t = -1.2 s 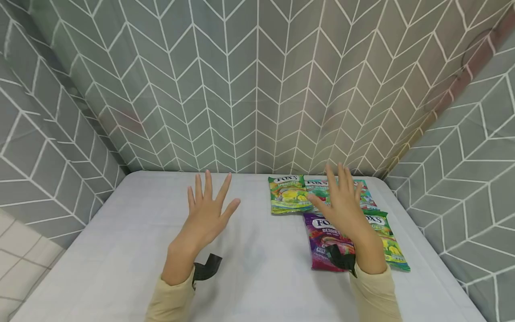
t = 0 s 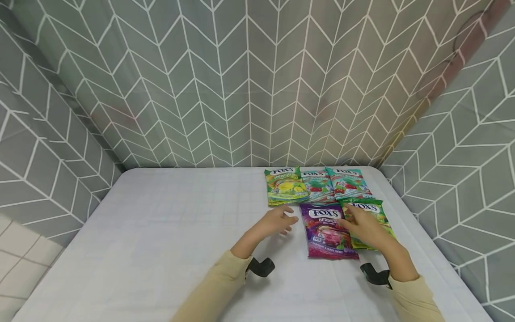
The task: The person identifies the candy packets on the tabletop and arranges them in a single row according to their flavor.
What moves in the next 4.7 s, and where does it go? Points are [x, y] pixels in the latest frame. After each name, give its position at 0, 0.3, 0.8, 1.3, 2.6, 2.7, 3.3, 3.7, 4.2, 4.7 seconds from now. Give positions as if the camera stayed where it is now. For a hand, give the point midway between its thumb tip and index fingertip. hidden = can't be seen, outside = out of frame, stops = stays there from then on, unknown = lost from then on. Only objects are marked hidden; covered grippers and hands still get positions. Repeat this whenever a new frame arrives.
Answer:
purple Fox's Berries candy packet: [329, 232] [329, 232] [328, 232] [327, 232] [274, 198] [273, 198] [271, 198] [272, 197] [273, 199] [266, 197]
left hand: [295, 217] [306, 224] [307, 225] [308, 226] [255, 193] [254, 192] [251, 191] [252, 192] [253, 195] [247, 193]
right hand: [340, 213] [339, 217] [341, 225] [344, 223] [289, 191] [287, 191] [284, 190] [284, 191] [285, 196] [277, 195]

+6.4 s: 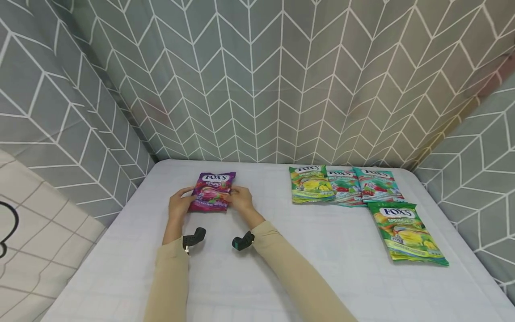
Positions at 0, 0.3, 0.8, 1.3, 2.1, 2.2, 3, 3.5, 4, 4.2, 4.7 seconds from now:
left hand: [190, 193] [190, 195] [191, 195] [191, 195] [204, 183] [218, 179] [287, 184] [289, 185] [290, 185] [288, 181] [275, 178]
right hand: [224, 194] [224, 196] [226, 194] [226, 195] [282, 185] [292, 182] [328, 179] [325, 180] [326, 179] [324, 177] [313, 176]

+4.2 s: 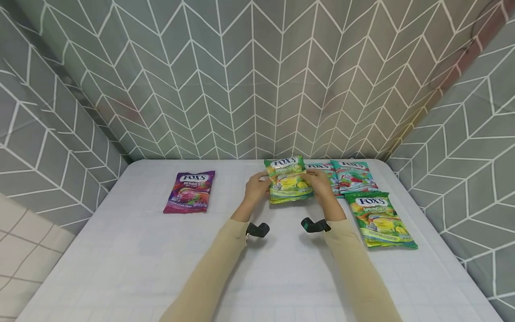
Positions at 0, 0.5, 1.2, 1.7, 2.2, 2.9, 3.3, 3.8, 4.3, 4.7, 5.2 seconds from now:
green Fox's Spring Tea candy packet: [288, 180] [275, 178] [273, 176] [272, 175] [272, 177] [271, 175] [271, 176] [271, 176] [270, 176] [267, 178] [248, 182]
left hand: [268, 177] [254, 174] [251, 174] [251, 174] [249, 176] [249, 174] [249, 174] [249, 175] [249, 175] [245, 176] [224, 175]
right hand: [303, 172] [291, 171] [290, 171] [290, 171] [288, 171] [287, 171] [288, 170] [286, 171] [286, 171] [281, 173] [263, 177]

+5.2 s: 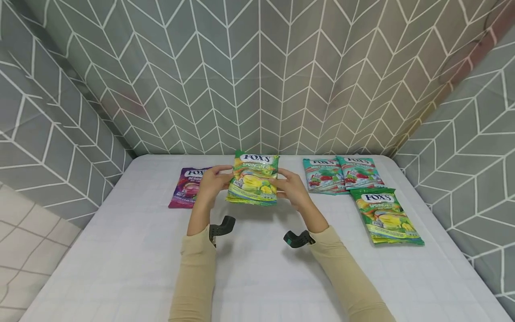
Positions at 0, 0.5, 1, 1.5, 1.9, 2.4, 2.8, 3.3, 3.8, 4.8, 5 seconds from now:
green Fox's Spring Tea candy packet: [253, 178] [237, 177] [233, 183] stops
left hand: [229, 171] [215, 168] [215, 176] [217, 180] [219, 180] [221, 180] [221, 180] [220, 188] [224, 171] [351, 211] [358, 216]
right hand: [269, 173] [250, 173] [245, 180] [243, 185] [245, 185] [245, 179] [244, 179] [246, 178] [272, 182] [403, 202] [407, 205]

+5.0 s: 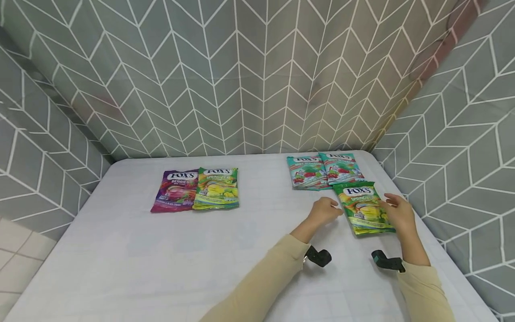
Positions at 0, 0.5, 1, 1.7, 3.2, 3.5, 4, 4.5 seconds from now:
green Fox's Spring Tea candy packet: [365, 208] [362, 212] [348, 204] [291, 175] [266, 168] stops
left hand: [340, 210] [344, 214] [328, 203] [272, 168] [255, 171] stops

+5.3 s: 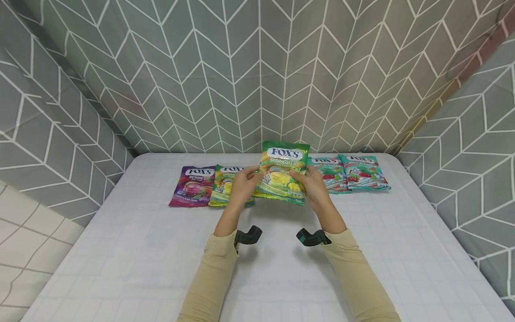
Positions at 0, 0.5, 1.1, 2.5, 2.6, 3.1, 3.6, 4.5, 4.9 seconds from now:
green Fox's Spring Tea candy packet: [282, 173] [275, 174] [270, 181] stops
left hand: [261, 170] [252, 175] [253, 181] [255, 188] [255, 188] [255, 188] [271, 175] [309, 179] [306, 180]
right hand: [293, 166] [290, 174] [286, 184] [280, 191] [280, 191] [281, 193] [312, 178] [344, 176] [343, 179]

